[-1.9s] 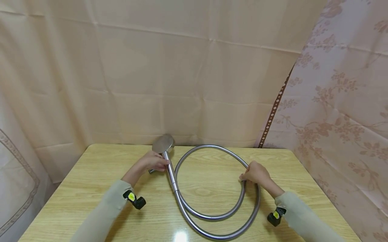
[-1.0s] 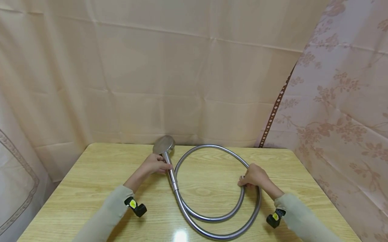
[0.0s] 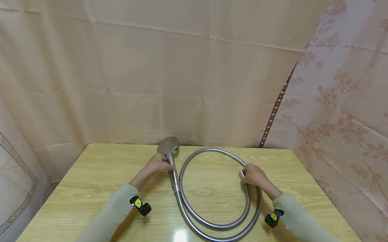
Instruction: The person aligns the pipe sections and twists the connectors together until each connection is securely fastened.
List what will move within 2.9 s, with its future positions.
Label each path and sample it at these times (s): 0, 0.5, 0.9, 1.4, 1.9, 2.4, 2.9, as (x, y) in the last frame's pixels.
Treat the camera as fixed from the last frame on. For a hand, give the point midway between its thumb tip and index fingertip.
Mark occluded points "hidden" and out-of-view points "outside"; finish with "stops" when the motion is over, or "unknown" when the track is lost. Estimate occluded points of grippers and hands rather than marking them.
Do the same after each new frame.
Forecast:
left hand: (173, 169) (171, 168) (168, 166) (164, 163) (160, 159) (157, 156) unknown
right hand: (243, 180) (246, 181) (243, 179) (241, 173) (240, 170) (240, 168) unknown

